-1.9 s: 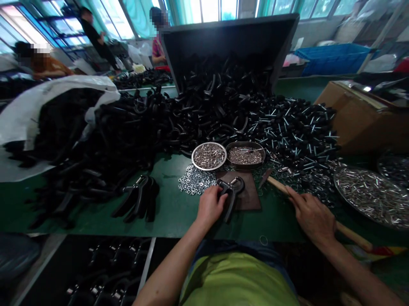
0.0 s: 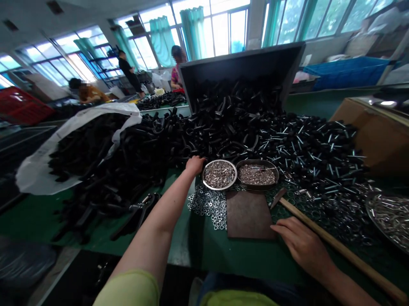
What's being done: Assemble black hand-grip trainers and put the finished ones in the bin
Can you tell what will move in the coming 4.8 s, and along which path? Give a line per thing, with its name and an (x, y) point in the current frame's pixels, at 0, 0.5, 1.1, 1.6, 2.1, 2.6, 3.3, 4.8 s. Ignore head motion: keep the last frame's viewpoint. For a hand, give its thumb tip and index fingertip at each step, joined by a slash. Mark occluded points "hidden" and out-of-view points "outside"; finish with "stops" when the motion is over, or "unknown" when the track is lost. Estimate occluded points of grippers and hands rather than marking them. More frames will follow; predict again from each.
black slotted grip handle: (203, 159) (191, 159) (176, 201) (200, 224) (195, 225) (202, 234) (231, 263) (239, 259)
small metal spring: hidden hidden (306, 183) (304, 182) (290, 198) (259, 234) (249, 242) (259, 238)
left hand: (201, 164)/(206, 161) (197, 156)/(194, 156) (174, 185)/(181, 185) (200, 220)/(204, 218) (198, 219)/(198, 220) (217, 229)/(212, 229) (245, 252)/(247, 246) (258, 247)/(255, 246)
right hand: (284, 232)/(271, 228) (306, 198)/(296, 196) (302, 185)/(309, 182) (305, 181)/(305, 182) (292, 199)/(290, 197) (256, 238)/(254, 232) (247, 240)/(247, 236) (258, 226)/(258, 223)

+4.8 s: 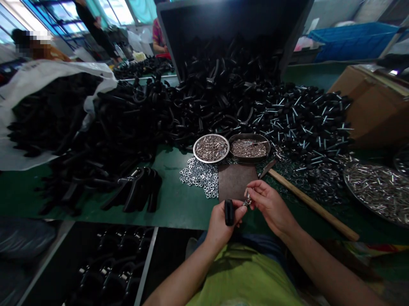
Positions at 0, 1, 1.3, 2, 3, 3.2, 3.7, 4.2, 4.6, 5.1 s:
black slotted grip handle: (229, 218) (195, 196) (207, 187) (221, 211) (239, 217) (237, 216) (231, 227) (230, 216) (240, 216) (232, 215)
small metal spring: (248, 200) (247, 200) (248, 199) (241, 195) (244, 195) (245, 197) (241, 199) (229, 186) (243, 187) (240, 189)
left hand: (246, 207)/(244, 208) (197, 189)/(201, 185) (206, 182)/(211, 181) (232, 195)/(233, 197) (254, 209)/(248, 206) (255, 209)/(252, 205) (243, 210)/(245, 217) (233, 191)/(243, 204) (243, 191)/(249, 209) (237, 194)/(245, 206)
right hand: (248, 190)/(248, 188) (245, 201)/(243, 200) (245, 199)/(244, 199) (235, 197)/(238, 194) (243, 197)/(241, 193) (243, 198)/(240, 196) (263, 194)/(260, 195) (264, 189)/(263, 190) (249, 205)/(242, 190) (309, 170)/(301, 167)

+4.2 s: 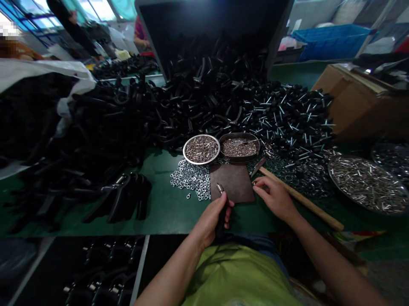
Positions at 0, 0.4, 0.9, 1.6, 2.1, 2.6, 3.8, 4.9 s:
black slotted grip handle: (222, 218) (231, 218) (223, 217) (226, 209) (222, 209) hidden (224, 197) (225, 197)
small metal spring: (220, 188) (233, 188) (231, 190) (221, 185) (216, 184) hidden (231, 182) (231, 182)
adjusting screw with black knob: hidden hidden (295, 160) (241, 192) (230, 195) (229, 190) (227, 193) (227, 193)
left hand: (224, 193)/(235, 205) (233, 192)/(240, 209) (228, 196)/(236, 206) (222, 188)/(226, 195) (221, 190)/(223, 194) unknown
right hand: (254, 188)/(253, 189) (240, 206)/(232, 191) (296, 166)/(289, 163) (251, 191)/(245, 187) (232, 194)/(227, 187) (232, 186)/(229, 189) (207, 150)/(208, 149) (234, 159)/(234, 159)

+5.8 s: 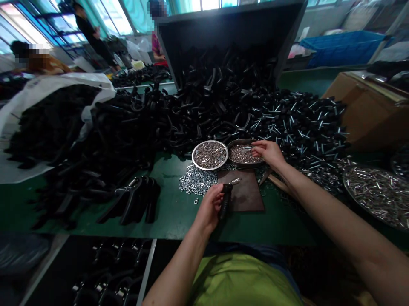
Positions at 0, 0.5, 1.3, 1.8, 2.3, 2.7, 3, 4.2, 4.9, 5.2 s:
wooden-handled hammer: (304, 204) (304, 204) (304, 204) (304, 204) (304, 204) (308, 206) (306, 207) (324, 238) (327, 225) (327, 225)
black slotted grip handle: (226, 200) (228, 208) (234, 210) (234, 209) (234, 200) (235, 199) (235, 199) (235, 198) (244, 196) (255, 210)
small metal spring: (235, 182) (227, 184) (234, 184) (239, 183) (241, 185) (244, 188) (244, 188) (243, 187) (241, 177) (248, 184)
adjusting screw with black knob: (226, 186) (220, 191) (226, 191) (230, 193) (237, 196) (237, 196) (237, 197) (238, 196) hidden hidden
left hand: (223, 186)/(225, 187) (214, 187)/(224, 192) (221, 187)/(232, 190) (226, 189)/(236, 192) (241, 207)/(238, 187) (240, 208)/(234, 191) (240, 209)/(234, 190) (241, 208)/(234, 191) (235, 193)/(233, 178) (176, 143)/(179, 139)
right hand: (253, 148)/(251, 146) (244, 181)/(242, 181) (242, 194)/(245, 191) (239, 195)/(242, 191) (246, 190)/(243, 188) (291, 196)/(297, 194) (293, 192)/(285, 180) (302, 229)/(292, 213) (244, 185)/(238, 179) (248, 189)/(245, 192)

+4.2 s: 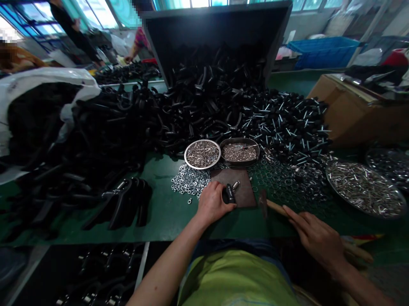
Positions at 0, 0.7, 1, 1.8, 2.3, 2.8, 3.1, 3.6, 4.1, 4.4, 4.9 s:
wooden-handled hammer: (310, 228) (313, 215) stops
black slotted grip handle: (228, 196) (237, 193) (248, 206) (239, 202) (242, 217) (240, 224) (236, 227) stops
black hooked grip handle: hidden hidden (169, 142) (173, 148) (220, 203) (219, 208) (217, 209) (214, 211) (217, 213) (219, 211) (216, 210)
small metal spring: (236, 184) (234, 174) (240, 182) (236, 181) (238, 189) (232, 193) (230, 196) (224, 199) (227, 200) (228, 198) (226, 197)
adjusting screw with black knob: (231, 194) hidden hidden hidden (241, 200) (236, 206) (235, 207) (232, 209) (237, 212) (237, 209) (234, 208)
left hand: (234, 205)/(227, 189) (227, 190)/(225, 176) (168, 143)/(170, 139) (161, 148)/(158, 153) (236, 210)/(232, 198) (242, 213)/(235, 201) (238, 213)/(225, 187) (232, 214)/(218, 187) (232, 216)/(221, 187) (233, 213)/(220, 186) (233, 212)/(219, 185)
right hand: (291, 222)/(282, 207) (236, 182)/(231, 177) (241, 186)/(238, 189) (238, 184)/(235, 186) (244, 193)/(238, 197) (241, 201)/(234, 205) (242, 203)/(237, 203) (236, 200)/(232, 204) (237, 198)/(231, 206) (237, 195)/(230, 204) (238, 199)/(232, 200)

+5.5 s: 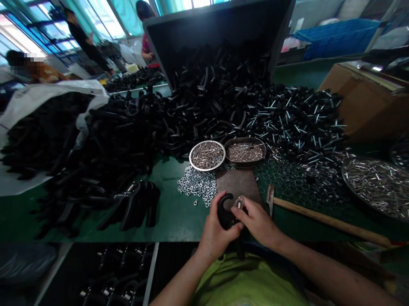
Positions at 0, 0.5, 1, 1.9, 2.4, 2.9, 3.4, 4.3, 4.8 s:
wooden-handled hammer: (325, 218) (325, 218) (325, 218) (325, 218) (325, 218) (325, 218) (325, 220) (296, 248) (286, 230)
black slotted grip handle: (242, 229) (244, 225) (243, 216) (243, 216) (243, 217) (244, 216) (243, 216) stops
black hooked grip handle: (224, 218) (229, 218) (224, 211) stops
small metal spring: (240, 203) (240, 204) (236, 193) (236, 193) (234, 194) (236, 192) (236, 192) (235, 192) hidden
left hand: (240, 223)/(226, 193) (244, 224)/(234, 193) (202, 164)/(202, 160) (212, 187)/(209, 192) (226, 199)/(226, 202) (233, 201)/(234, 201) (225, 214)/(232, 197) (225, 213)/(232, 196) (224, 213)/(224, 197)
right hand: (232, 206)/(234, 211) (234, 203)/(232, 204) (220, 161)/(221, 163) (233, 180)/(233, 182) (234, 184)/(229, 181) (248, 192)/(246, 187) (295, 211)/(292, 205) (285, 214)/(278, 208) (262, 213)/(249, 198)

